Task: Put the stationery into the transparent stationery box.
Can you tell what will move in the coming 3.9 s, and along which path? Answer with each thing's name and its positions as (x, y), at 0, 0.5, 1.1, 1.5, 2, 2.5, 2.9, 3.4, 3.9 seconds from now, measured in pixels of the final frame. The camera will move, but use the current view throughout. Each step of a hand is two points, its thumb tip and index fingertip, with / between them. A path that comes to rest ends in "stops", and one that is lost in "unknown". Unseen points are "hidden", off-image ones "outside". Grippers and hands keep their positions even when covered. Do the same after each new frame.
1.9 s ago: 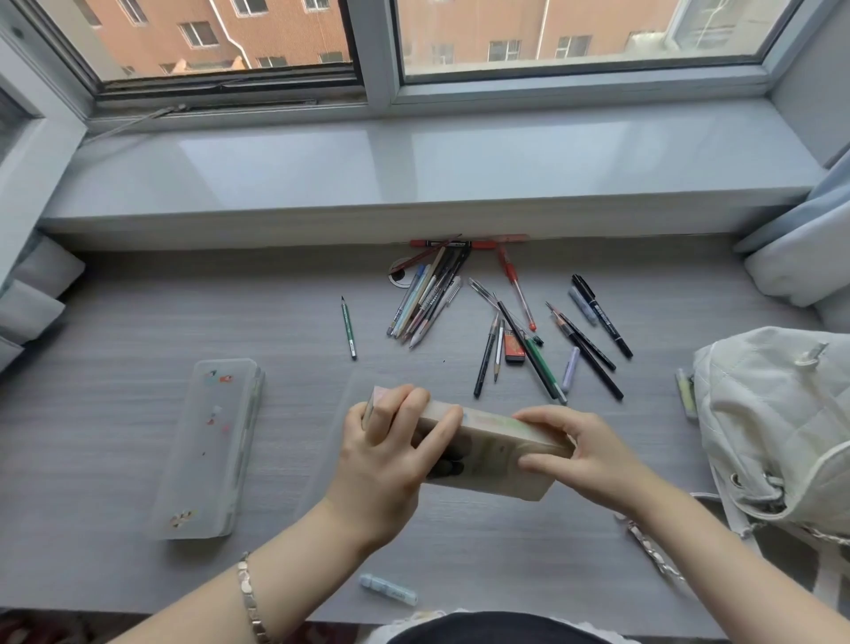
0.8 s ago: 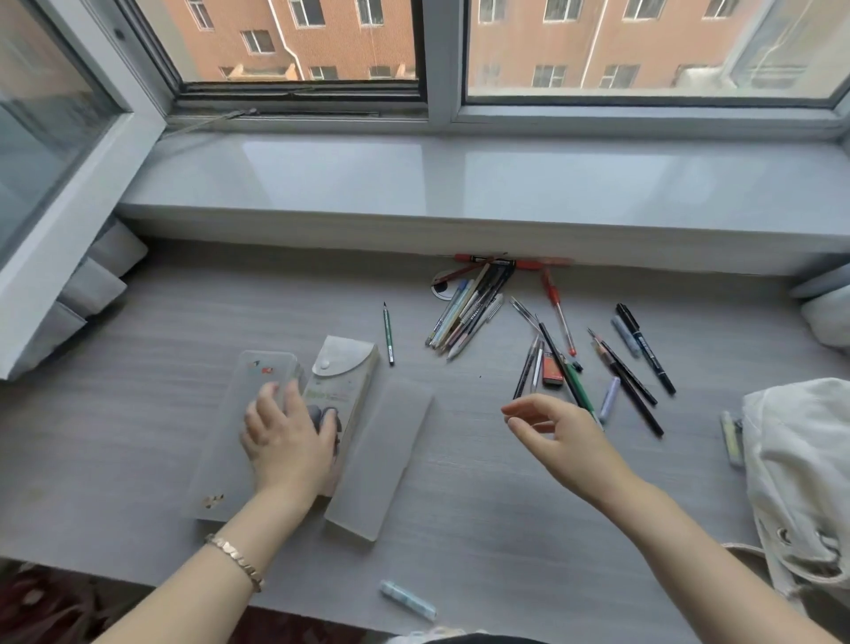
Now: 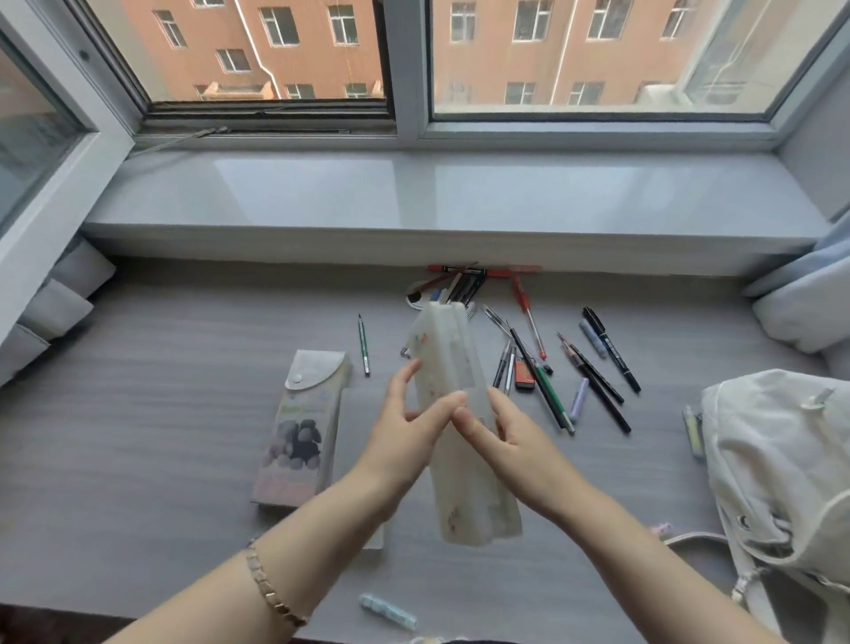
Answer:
transparent hinged stationery box: (462, 425) (489, 472) (481, 453) (399, 401) (322, 392) (421, 436) (486, 461) (484, 482) (509, 510)
light blue mini highlighter: (388, 612) (388, 612) (388, 612) (388, 612) (372, 603) (550, 498) (583, 499) (622, 501) (570, 406)
pink mini highlighter: (660, 531) (660, 531) (660, 531) (660, 531) (660, 531) (660, 531) (650, 536) (641, 541) (560, 418)
left hand: (465, 392)/(425, 354) (489, 452)/(450, 399) (397, 424)/(433, 427) (324, 367)/(344, 376) (239, 376)/(252, 377) (345, 388)/(353, 390) (412, 399)/(422, 400) (410, 415)/(416, 415) (467, 436)/(444, 422)
right hand: (453, 411)/(445, 391) (490, 457)/(485, 445) (545, 421)/(530, 416) (503, 401)/(469, 419) (368, 616)/(394, 576) (558, 508)/(552, 494) (628, 519)/(627, 513) (620, 549)/(637, 518) (538, 407)/(543, 430)

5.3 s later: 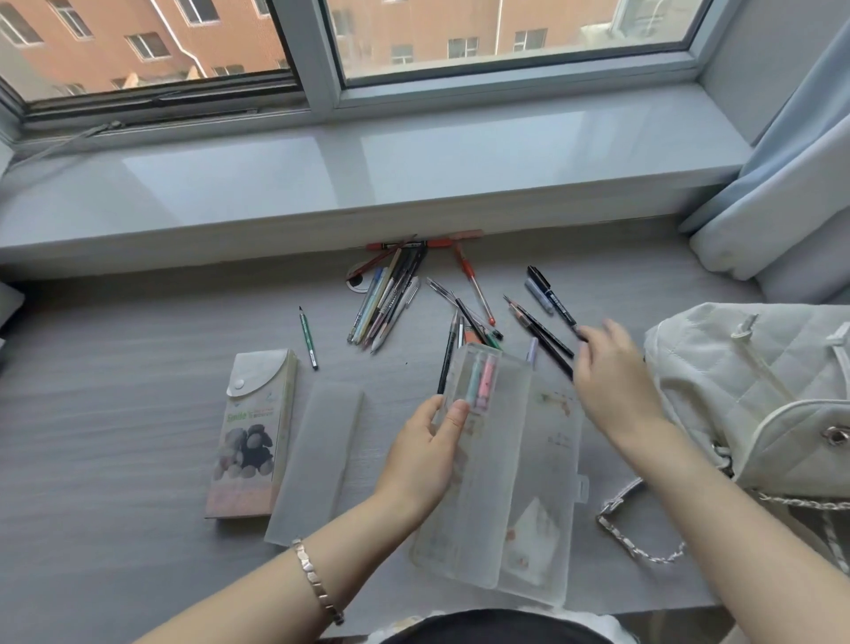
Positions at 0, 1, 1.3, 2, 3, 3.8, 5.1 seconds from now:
transparent hinged stationery box: (498, 475) (491, 481) (485, 475) (474, 454) (398, 359) (393, 360) (419, 411)
yellow mini highlighter: hidden (470, 365) (471, 363) (362, 331) stops
purple mini highlighter: (533, 352) hidden hidden (539, 342) (430, 353) hidden (396, 464)
periwinkle blue mini highlighter: (539, 297) (539, 297) (539, 297) (539, 297) (444, 346) hidden (413, 463)
eraser in orange sleeve: (473, 337) (473, 337) (473, 337) (473, 337) hidden hidden (449, 349)
left hand: (464, 399)/(454, 400) (460, 396)/(442, 388) (459, 388)/(446, 385) (436, 386)/(422, 377) (352, 336)/(350, 341) (338, 348)/(340, 356) (350, 357)/(364, 360)
right hand: (583, 350)/(580, 336) (467, 342)/(460, 316) (453, 380)/(467, 333) (526, 354)/(537, 356) (417, 363)/(406, 333) (393, 425)/(379, 400) (437, 341)/(421, 336)

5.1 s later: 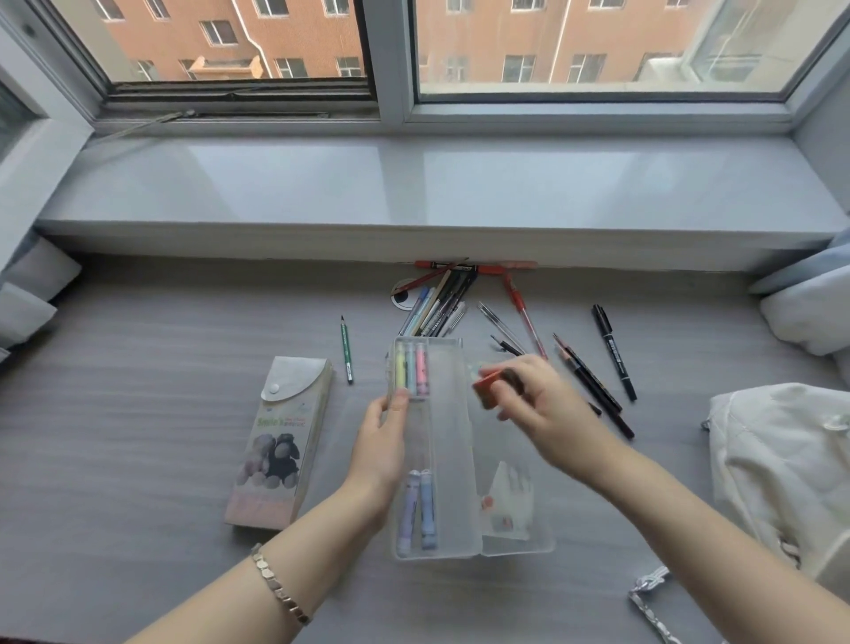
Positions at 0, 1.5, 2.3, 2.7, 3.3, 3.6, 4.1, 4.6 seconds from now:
transparent hinged stationery box: (458, 451) (483, 408) (467, 436) (465, 456) (472, 454) (473, 462) (436, 394) (429, 380)
eraser in orange sleeve: (494, 386) (431, 430) stops
black marker: (614, 352) (597, 325) (457, 395) (477, 396) (477, 465) (474, 479) (480, 429) (480, 429)
red capped gel pen: (523, 313) (523, 313) (470, 420) (476, 394) stops
clear pen with black trim: (498, 327) (498, 327) (498, 327) (498, 327) (498, 327) (498, 327) (490, 308) (500, 270)
left hand: (395, 384)/(406, 387) (416, 349)/(429, 353) (395, 372)/(418, 382) (399, 387)/(423, 393) (409, 384)/(436, 394) (416, 387)/(443, 400) (377, 332)/(393, 339) (372, 322)/(396, 332)
right hand: (490, 382)/(473, 374) (603, 334)/(608, 329) (450, 405)/(437, 341) (455, 391)/(457, 352) (448, 396)/(446, 376) (448, 408)/(448, 388) (497, 302)/(487, 293) (494, 277)/(487, 240)

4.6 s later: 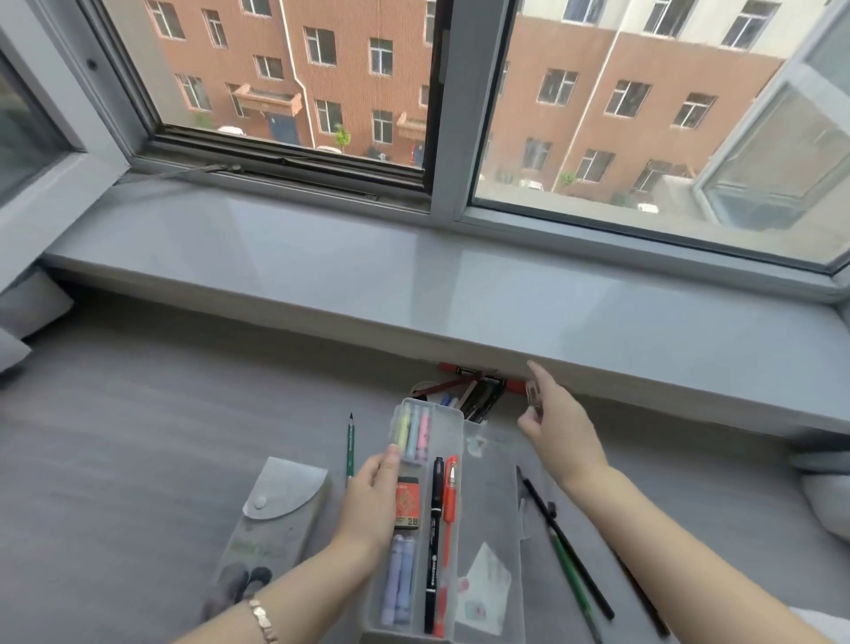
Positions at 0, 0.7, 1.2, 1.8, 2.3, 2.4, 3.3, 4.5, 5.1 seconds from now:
transparent hinged stationery box: (445, 528) (483, 546) (487, 508) (493, 553) (487, 634) outside outside outside (474, 641)
clear pen with black trim: (533, 396) (476, 551) (469, 531) (469, 531) (469, 531) (469, 531) hidden hidden hidden
translucent pinkish red pen: (544, 388) (544, 388) (530, 381) (505, 529) outside outside hidden hidden hidden
left hand: (391, 445)/(413, 456) (439, 458)/(453, 458) (445, 428)/(464, 441) (434, 468)/(450, 482) (434, 542)/(455, 557) (429, 552)/(452, 568) (489, 620)/(463, 585) (490, 599)/(481, 601) (377, 539)/(431, 563)
right hand: (529, 410)/(526, 365) (460, 507)/(481, 464) (549, 400)/(528, 374) (504, 502)/(496, 488) outside outside outside/(534, 581) outside/(497, 590) (572, 585)/(545, 579)

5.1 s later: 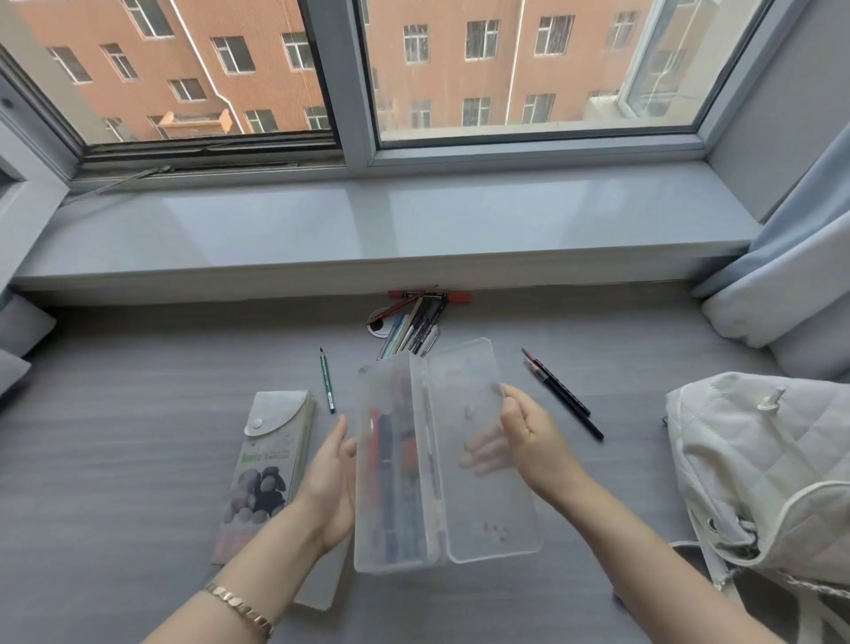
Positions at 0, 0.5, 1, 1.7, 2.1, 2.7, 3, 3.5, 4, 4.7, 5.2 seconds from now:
transparent hinged stationery box: (436, 458) (366, 476) (330, 447) (331, 448) (331, 443) (333, 458) (357, 464) (424, 474) (434, 461) (404, 429) (379, 426)
white pen: (428, 341) (428, 341) (428, 341) (419, 342) (415, 305) (437, 329) (437, 357) (414, 409) (419, 426) (375, 437) (375, 437)
dark red pen with label: hidden hidden hidden (361, 346) (361, 346) (380, 407) (389, 437) (405, 486) (396, 466) (386, 444) (386, 444)
pair of light blue pens: (394, 336) (394, 336) (394, 336) (394, 336) (394, 336) (394, 336) (394, 336) (394, 336) (394, 336) (394, 336) (415, 344)
left hand: (348, 410)/(399, 425) (288, 407)/(300, 433) (261, 375)/(276, 395) (266, 376)/(286, 394) (268, 371)/(290, 396) (266, 383)/(284, 397) (289, 386)/(313, 414) (353, 404)/(360, 425) (372, 403)/(377, 420) (355, 361)/(372, 388) (333, 364)/(346, 391)
right hand: (497, 397)/(474, 395) (481, 441)/(481, 463) (405, 355)/(409, 358) (416, 357)/(433, 370) (421, 328)/(425, 335) (443, 364)/(451, 363) (458, 371)/(463, 365) (403, 437)/(408, 437) (413, 429)/(423, 407) (404, 315)/(394, 314) (425, 326)/(409, 329)

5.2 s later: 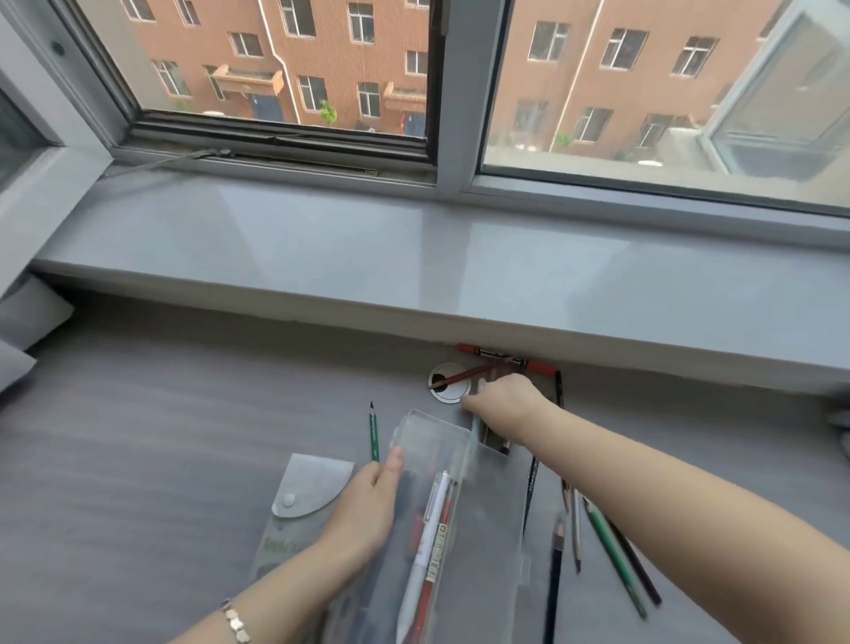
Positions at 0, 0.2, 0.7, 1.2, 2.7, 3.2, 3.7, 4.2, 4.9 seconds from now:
transparent hinged stationery box: (438, 538) (439, 545) (444, 570) (467, 583) (455, 503) (448, 543) (497, 643) outside outside
pair of light blue pens: (478, 412) (495, 412) (550, 461) (465, 486) (416, 556) stops
red and black marker: (506, 359) (506, 359) (506, 359) (506, 359) (503, 352) (577, 395) (691, 543) outside outside
dark gray pen: (493, 419) (493, 419) (493, 419) (493, 419) (513, 351) (580, 392) (743, 565) (543, 608) (525, 641)
left hand: (390, 442)/(399, 475) (380, 451)/(393, 473) (386, 467)/(403, 500) (405, 474)/(412, 480) (404, 414)/(409, 445) (396, 440)/(408, 471) (440, 519)/(444, 518) (465, 548)/(478, 557) (476, 568)/(497, 584)
right hand: (500, 402)/(477, 398) (522, 410)/(491, 397) (579, 457)/(543, 425) (502, 457)/(480, 443) (519, 373)/(519, 347) (588, 411)/(585, 397) (672, 512)/(672, 525) (511, 631)/(529, 548) outside/(492, 572)

